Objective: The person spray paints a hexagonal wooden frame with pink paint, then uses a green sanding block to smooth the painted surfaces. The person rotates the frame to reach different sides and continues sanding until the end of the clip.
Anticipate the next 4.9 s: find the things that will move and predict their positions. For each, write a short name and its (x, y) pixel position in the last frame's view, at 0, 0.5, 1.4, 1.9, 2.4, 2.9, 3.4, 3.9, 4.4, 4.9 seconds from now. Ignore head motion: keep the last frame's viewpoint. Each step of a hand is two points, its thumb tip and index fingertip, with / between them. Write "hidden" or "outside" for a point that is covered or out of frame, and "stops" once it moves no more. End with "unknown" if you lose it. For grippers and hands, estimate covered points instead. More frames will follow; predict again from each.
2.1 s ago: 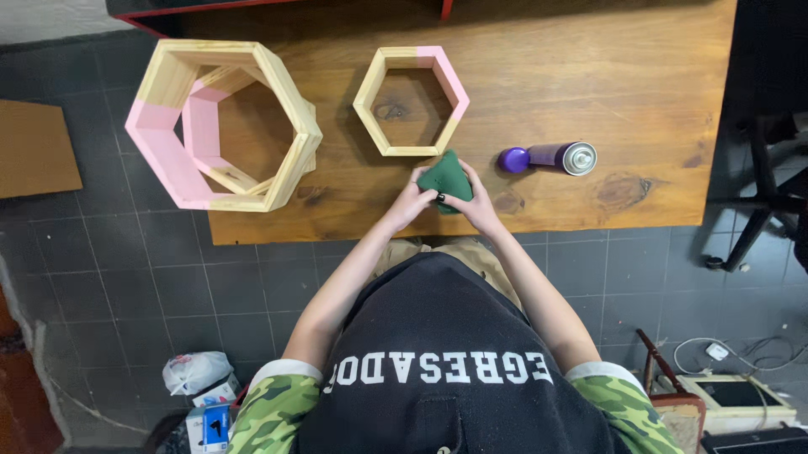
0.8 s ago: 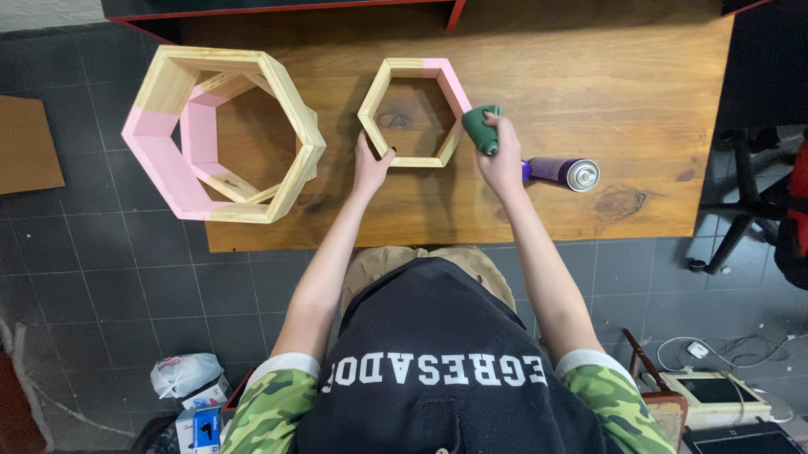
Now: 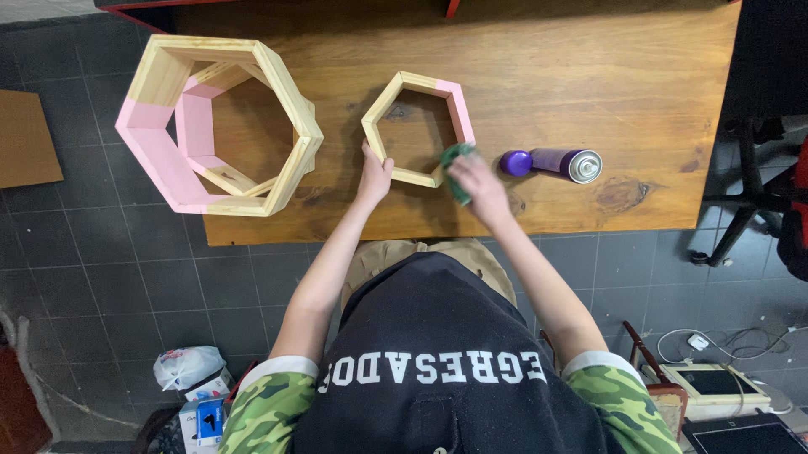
folded green sanding cloth: (457, 172) (462, 176) (476, 156) (421, 86) (461, 106) (372, 128) (382, 112) (417, 184) (407, 185) (488, 201)
left hand: (388, 163)/(366, 140) (387, 152)/(359, 113) (390, 156)/(358, 120) (390, 154)/(358, 119) (389, 154)/(357, 122) (383, 158)/(360, 128) (356, 147)/(356, 137) (357, 152)/(367, 148) (373, 163)/(369, 148) (422, 194)/(429, 161)
right hand: (464, 184)/(448, 167) (473, 191)/(455, 172) (481, 172)/(468, 150) (423, 107)/(408, 81) (463, 131)/(450, 99) (379, 142)/(357, 128) (391, 131)/(366, 110) (429, 201)/(405, 187) (415, 200)/(393, 185) (492, 222)/(480, 198)

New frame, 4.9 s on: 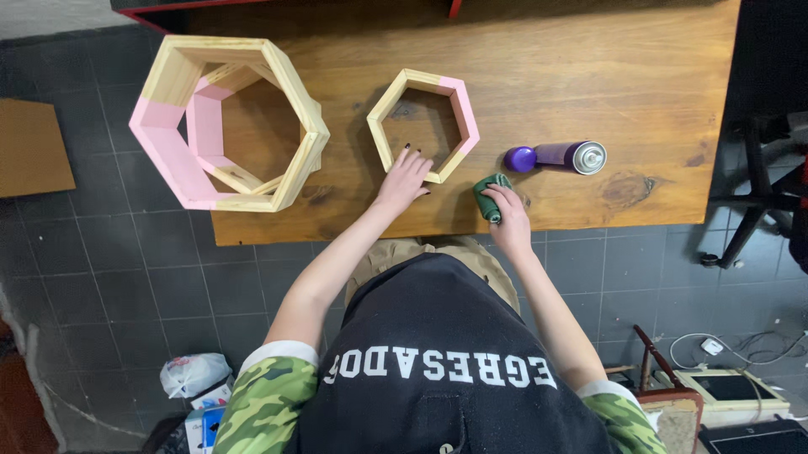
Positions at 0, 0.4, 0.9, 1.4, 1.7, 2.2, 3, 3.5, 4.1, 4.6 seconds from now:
small pink and wood hexagonal frame: (423, 125) (424, 116) (403, 116) (424, 151) (424, 152) (421, 148) (413, 146) stops
folded green sanding cloth: (491, 197) (496, 196) (494, 180) (498, 162) (495, 161) (485, 158) (492, 152) (472, 134) (469, 135) (422, 108)
left hand: (426, 194)/(432, 160) (443, 175)/(435, 160) (362, 118)/(362, 113) (353, 126)/(378, 132) (363, 140)/(380, 142) (391, 170)/(365, 127) (381, 166)/(357, 127) (383, 169)/(359, 134) (386, 177)/(358, 137) (385, 177)/(359, 144)
right hand: (495, 218)/(483, 194) (491, 212)/(497, 185) (491, 185)/(503, 159) (471, 166)/(498, 145) (473, 167)/(493, 149) (466, 164)/(489, 151) (485, 165)/(498, 142) (470, 156)/(461, 133) (468, 161)/(456, 134) (427, 134)/(408, 111)

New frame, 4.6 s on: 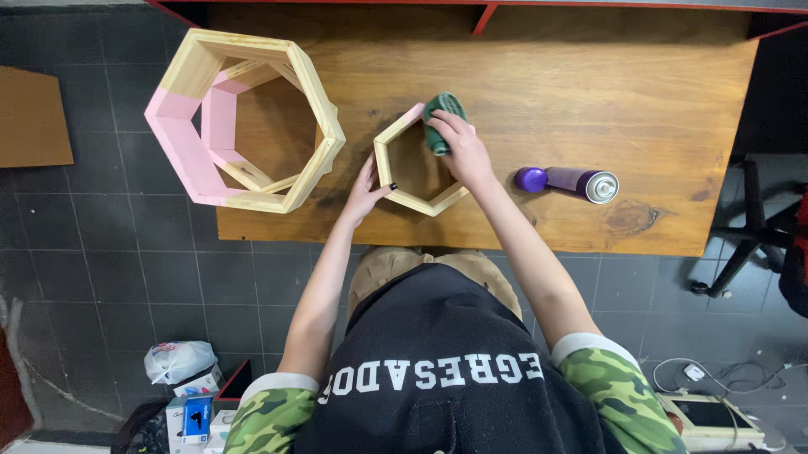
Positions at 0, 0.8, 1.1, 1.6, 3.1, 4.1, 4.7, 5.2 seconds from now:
folded green sanding cloth: (442, 122) (456, 216) (493, 192) (420, 213) (385, 165) (446, 124) (493, 186) (487, 186)
left hand: (397, 186)/(373, 150) (399, 187)/(375, 152) (397, 186)/(374, 152) (377, 178)/(373, 159) (373, 181)/(374, 167) (386, 187)/(373, 166) (406, 144)/(400, 115) (402, 132)/(402, 119)
right hand: (444, 148)/(428, 124) (462, 236)/(444, 220) (494, 213)/(480, 194) (425, 231)/(407, 220) (404, 181)/(372, 173) (451, 149)/(431, 124) (477, 213)/(482, 182) (479, 190)/(486, 170)

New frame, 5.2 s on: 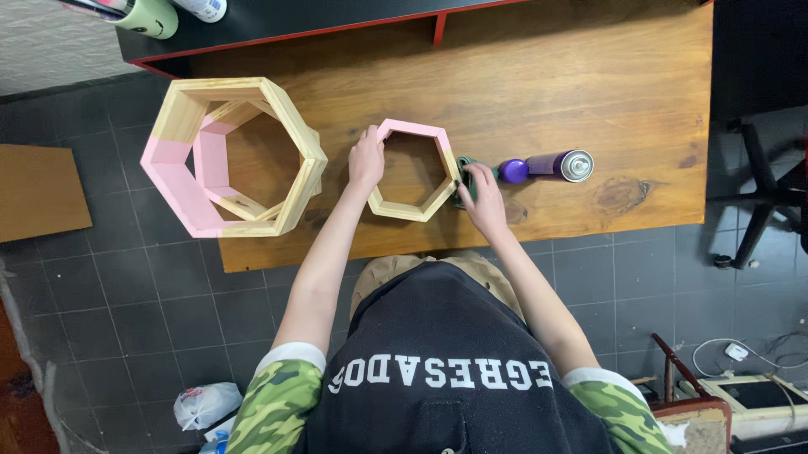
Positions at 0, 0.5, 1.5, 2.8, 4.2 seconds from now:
small pink and wood hexagonal frame: (412, 170) (406, 154) (397, 149) (409, 153) (404, 145)
folded green sanding cloth: (466, 180) (462, 194) (462, 194) (464, 183) (410, 180)
left hand: (380, 144)/(379, 132) (371, 156)/(366, 136) (368, 176)/(364, 150) (387, 176)/(364, 145) (384, 180)/(360, 150)
right hand: (460, 186)/(463, 166) (432, 157)/(442, 117) (429, 166)/(427, 112) (479, 200)/(490, 191) (403, 206)/(379, 177)

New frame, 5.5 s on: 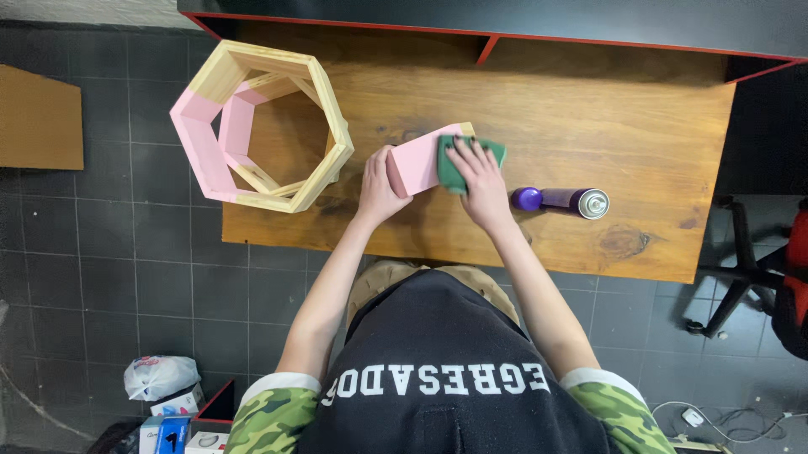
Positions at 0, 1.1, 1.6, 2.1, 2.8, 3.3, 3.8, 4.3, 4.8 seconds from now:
small pink and wood hexagonal frame: (427, 160) (431, 160) (433, 159) (448, 146) (441, 154) (445, 153) stops
folded green sanding cloth: (471, 164) (474, 182) (504, 189) (521, 187) (483, 154) (470, 182) (454, 180) (446, 181) (454, 161)
left hand: (407, 196)/(391, 147) (412, 198)/(392, 145) (465, 184)/(452, 114) (450, 177)/(442, 117) (427, 190)/(409, 136) stops
right hand: (463, 189)/(448, 151) (468, 209)/(452, 172) (499, 211)/(504, 179) (517, 202)/(524, 173) (467, 175)/(462, 141) (463, 203)/(442, 180) (441, 198)/(431, 185) (435, 201)/(413, 175) (433, 175)/(419, 150)

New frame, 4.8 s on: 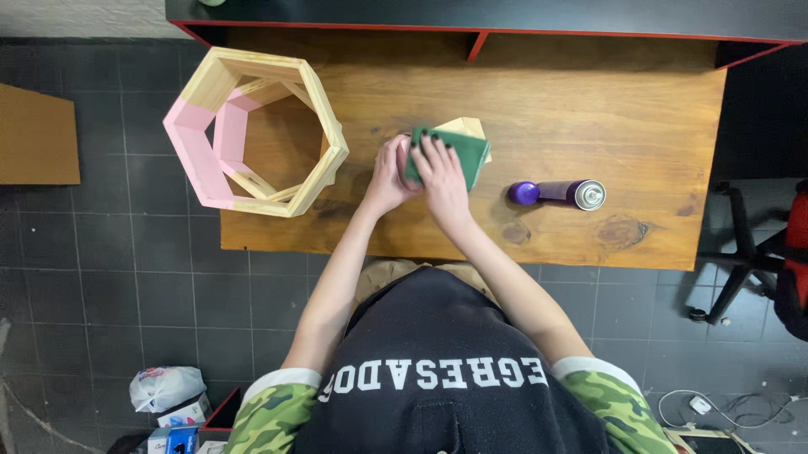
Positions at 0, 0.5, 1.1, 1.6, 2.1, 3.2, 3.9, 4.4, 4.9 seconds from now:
folded green sanding cloth: (448, 158) (460, 146) (456, 151) (499, 177) (508, 189) (493, 159) (475, 163) (462, 169) (434, 173)
left hand: (418, 190)/(407, 137) (415, 190)/(405, 136) (416, 191)/(404, 136) (422, 198)/(405, 129) (462, 179)/(456, 118) (415, 192)/(396, 136) stops
right hand: (428, 173)/(413, 148) (442, 161)/(425, 137) (442, 167)/(422, 144) (492, 198)/(480, 165) (510, 211)/(511, 180) (483, 177)/(469, 145) (462, 178)/(444, 153) (451, 181)/(432, 160) (429, 190)/(402, 167)

